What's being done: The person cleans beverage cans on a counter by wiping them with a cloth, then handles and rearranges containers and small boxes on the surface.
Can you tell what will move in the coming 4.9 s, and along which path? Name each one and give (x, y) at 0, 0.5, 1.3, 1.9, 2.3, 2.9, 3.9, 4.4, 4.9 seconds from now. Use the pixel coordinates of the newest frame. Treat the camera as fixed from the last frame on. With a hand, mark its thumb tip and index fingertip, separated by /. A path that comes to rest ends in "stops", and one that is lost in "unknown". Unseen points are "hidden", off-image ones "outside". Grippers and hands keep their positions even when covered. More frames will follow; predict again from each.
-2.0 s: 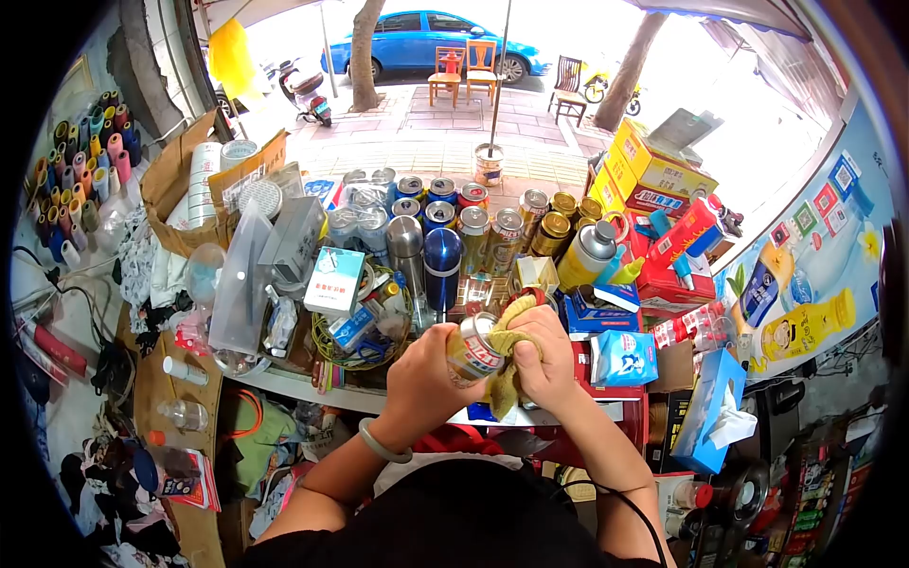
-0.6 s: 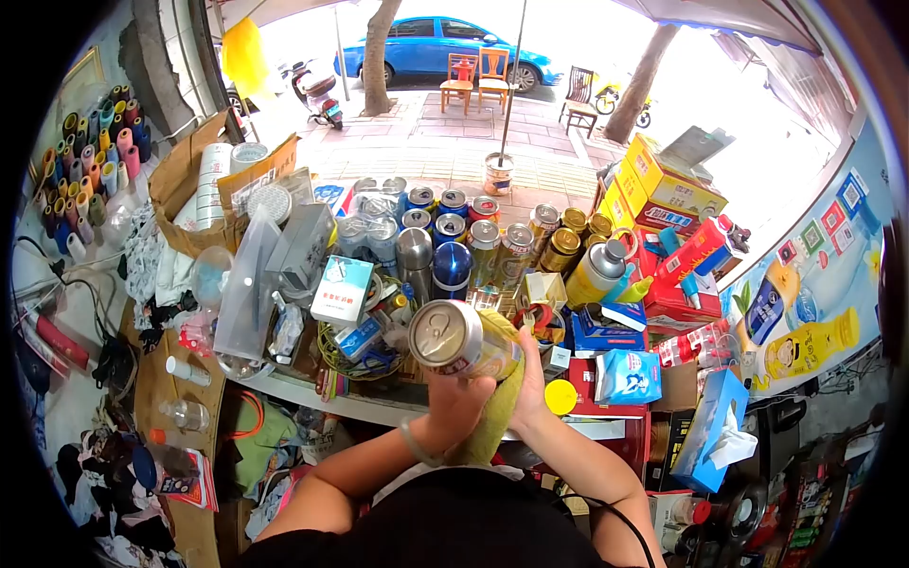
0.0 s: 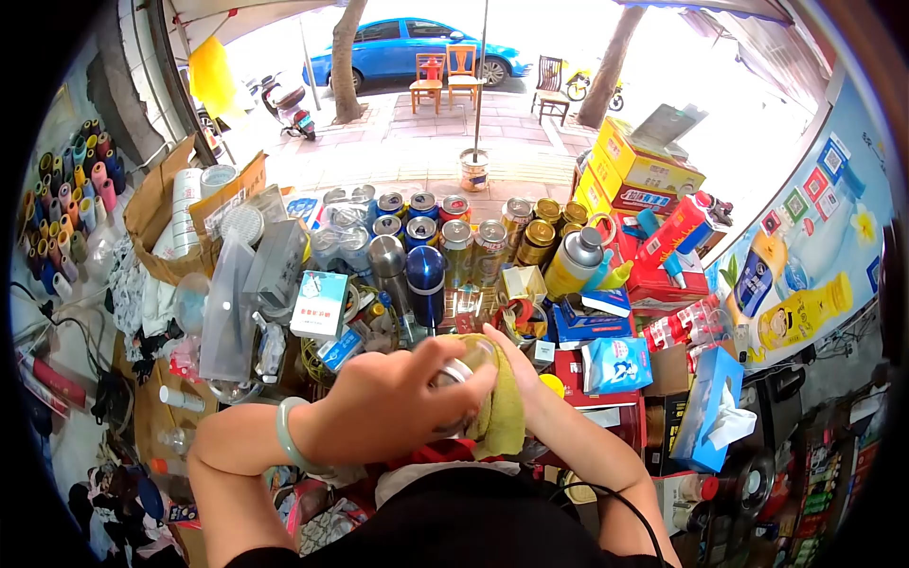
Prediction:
yellow-green cloth: (498, 405) (498, 385) (500, 372) (497, 373) (493, 373) (488, 373) (481, 364) (514, 322) (493, 374)
silver-topped yellow beer can: (462, 378) (494, 151) (495, 196) hidden hidden hidden (486, 210) stops
silver-topped yellow beer can: (516, 223) (516, 223) (516, 223) (516, 223) (516, 223) (520, 221) (533, 191) (498, 259) (444, 320)
left hand: (453, 408)/(482, 376) (494, 153)/(480, 110) (497, 211)/(499, 179) (499, 227)/(484, 196) (510, 227)/(484, 205) (515, 234)/(522, 193) (524, 198)/(525, 164) (509, 263)/(492, 204) (423, 315)/(403, 250)
right hand: (481, 326)/(439, 342) (506, 336)/(480, 342) (509, 329)/(482, 331) (505, 333)/(475, 338) unknown

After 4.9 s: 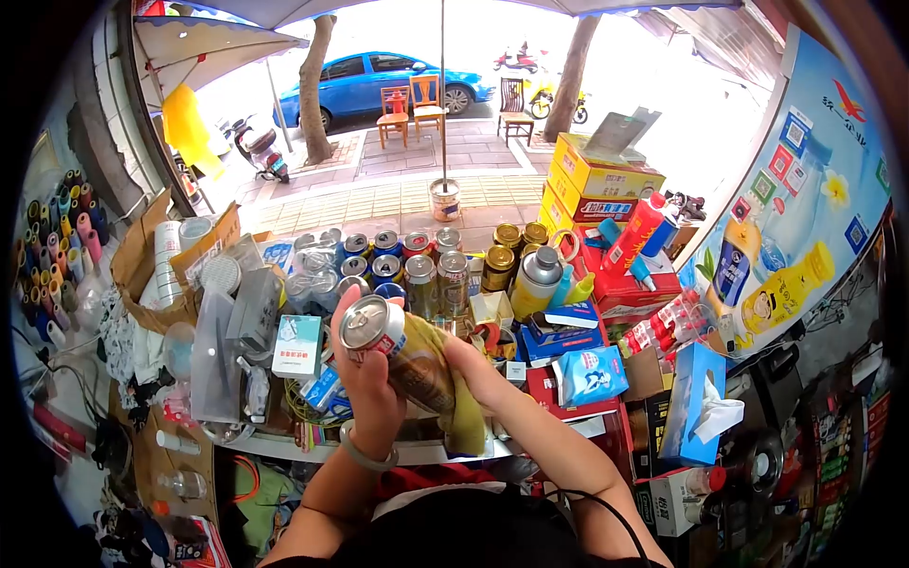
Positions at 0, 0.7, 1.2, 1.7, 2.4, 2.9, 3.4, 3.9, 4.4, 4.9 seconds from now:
yellow-green cloth: (457, 398) (400, 369) (411, 385) (412, 393) (409, 390) (438, 390) (433, 418) (457, 414) (457, 404) (462, 394)
silver-topped yellow beer can: (398, 351) (388, 371) (419, 418) (419, 428) (407, 416) (429, 425) (390, 373) (430, 372) (473, 190) (481, 221)
left hand: (375, 348)/(357, 291) (388, 378)/(389, 343) (435, 426)/(406, 359) (451, 443)/(415, 367) (450, 426)/(409, 371) (459, 437)/(423, 375) (396, 411)/(353, 336) (428, 408)/(426, 339) (470, 200)/(471, 159) (485, 227)/(485, 195)
right hand: (438, 335)/(410, 328) (408, 384)/(394, 340) (431, 371)/(414, 361) (423, 389)/(428, 379) (432, 386)/(436, 376) (486, 381)/(434, 346) (461, 349)/(411, 347) (476, 346)/(436, 348) (478, 367)/(445, 374) (484, 369)/(450, 374)

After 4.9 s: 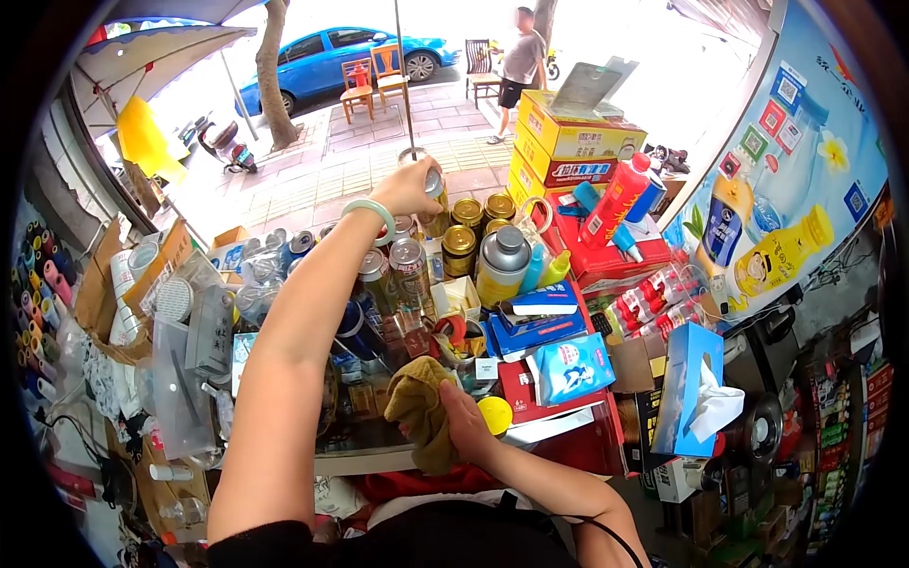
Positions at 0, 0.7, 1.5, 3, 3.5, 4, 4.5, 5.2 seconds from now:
yellow-green cloth: (422, 409) (419, 406) (415, 412) (411, 421) (441, 382) (385, 373) (362, 428) (364, 447)
silver-topped yellow beer can: (433, 202) (437, 228) (436, 232) hidden (436, 227) stops
black and gold can: (459, 250) (459, 250) (459, 250) (444, 244) (358, 421) (378, 433) (379, 442) (386, 454)
left hand: (438, 208)/(435, 170) (439, 238)/(434, 203) (432, 242)/(439, 203) (450, 264)/(423, 211) (377, 424)/(336, 377) (394, 444)/(363, 394) (403, 460)/(358, 399) (412, 481)/(376, 414)
right hand: (444, 380)/(408, 386) (439, 377)/(404, 383) (434, 382)/(399, 388) (432, 385)/(400, 390) (492, 331)/(436, 325) (409, 397)/(383, 376) (385, 436)/(360, 411) (383, 469)/(376, 449)

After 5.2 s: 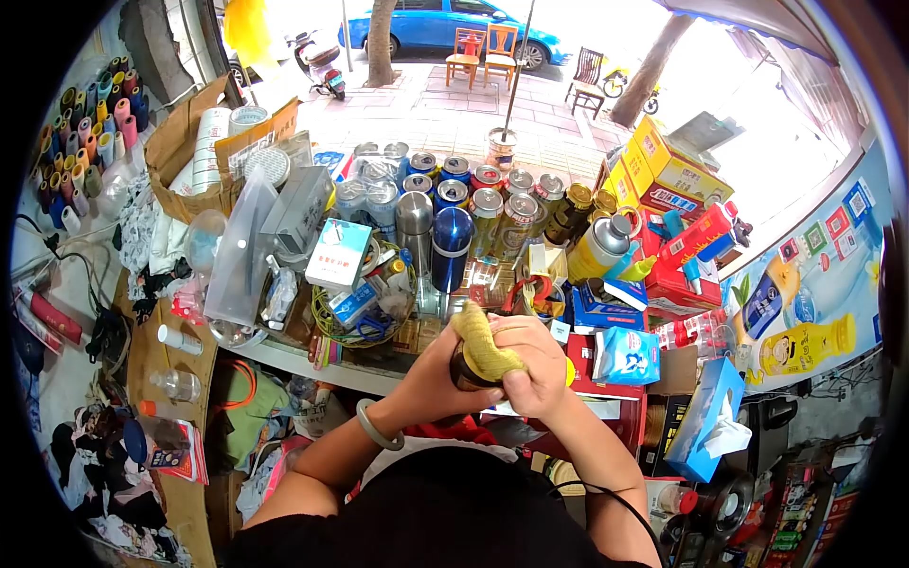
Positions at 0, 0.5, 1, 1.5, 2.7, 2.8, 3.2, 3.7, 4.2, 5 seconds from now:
yellow-green cloth: (483, 345) (493, 346) (506, 326) (472, 423) (512, 355) stops
black and gold can: (473, 369) (473, 354) (487, 357) (494, 341) (571, 207) (566, 210) (555, 225) stops
left hand: (499, 398)/(485, 325) (493, 379)/(468, 326) (508, 382)/(479, 323) (534, 366)/(492, 291) (587, 215)/(581, 178) (581, 218)/(570, 179) (567, 241)/(554, 206) (561, 217)/(548, 192) (557, 169)/(551, 166) (571, 185)/(580, 148)
right hand: (499, 369)/(491, 351) (491, 345)/(497, 340) (535, 308)/(501, 309) (501, 317)/(469, 309) (539, 313)/(504, 314) (536, 313)/(503, 313) (531, 312)/(500, 310) (534, 309)/(504, 306) (536, 317)/(505, 314) (535, 321)/(502, 321)

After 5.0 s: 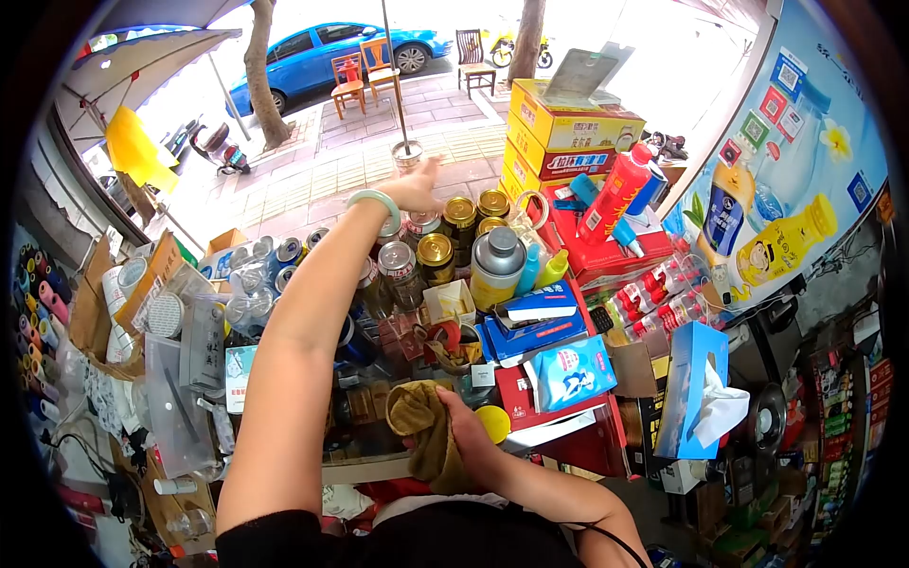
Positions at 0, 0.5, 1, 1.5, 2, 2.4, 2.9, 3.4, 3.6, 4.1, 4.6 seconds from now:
yellow-green cloth: (425, 430) (427, 431) (421, 436) (407, 430) (336, 443) (373, 452) (367, 438) (375, 448) (312, 413) (421, 490) (387, 433)
black and gold can: (460, 226) (466, 223) (458, 198) (264, 402) (354, 456) (366, 451) (371, 455) (333, 446) (338, 457) (332, 429) (336, 423)
left hand: (443, 206)/(442, 157) (464, 241)/(458, 200) (461, 209)/(442, 164) (193, 390)/(226, 325) (385, 466)/(328, 431) (393, 469)/(337, 430) (394, 474)/(340, 435) (330, 479)/(310, 410) (375, 473)/(292, 434) (285, 445)/(272, 375) (336, 435)/(302, 398)
right hand: (440, 388)/(407, 399) (439, 390)/(407, 401) (434, 388)/(401, 399) (405, 406)/(389, 380) (359, 476)/(350, 468) (368, 448)/(368, 440) (369, 451)/(375, 444) (360, 471)/(332, 466) (368, 439)/(342, 408) (380, 405)/(353, 401) (381, 444)/(367, 408)

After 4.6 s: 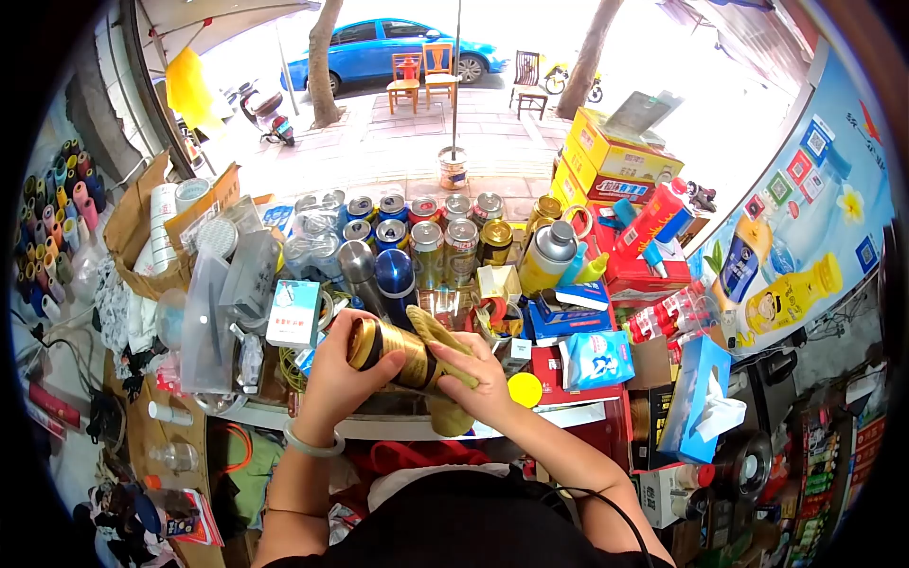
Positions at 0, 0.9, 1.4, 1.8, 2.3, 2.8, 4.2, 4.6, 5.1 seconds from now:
yellow-green cloth: (446, 369) (472, 377) (473, 378) (478, 373) (480, 374) (478, 374) (453, 382) (384, 372) (416, 354)
black and gold can: (396, 355) (530, 151) (534, 182) (532, 204) (530, 205) (523, 218) stops
black and gold can: (545, 210) (545, 210) (545, 210) (545, 210) (545, 210) (549, 210) (394, 203) (407, 423) (415, 397)
left hand: (402, 360)/(373, 322) (536, 169)/(539, 126) (536, 198)/(536, 165) (528, 223)/(529, 191) (522, 229)/(520, 194) (534, 222)/(563, 191) (400, 161)/(392, 132) (418, 405)/(400, 359) (444, 408)/(418, 357)
right hand: (436, 379)/(434, 342) (499, 342)/(468, 348) (501, 348)/(470, 357) (507, 346)/(476, 354) (507, 349)/(477, 354) (502, 351)/(472, 357) (460, 382)/(449, 338) (422, 383)/(402, 366) (437, 368)/(430, 365)

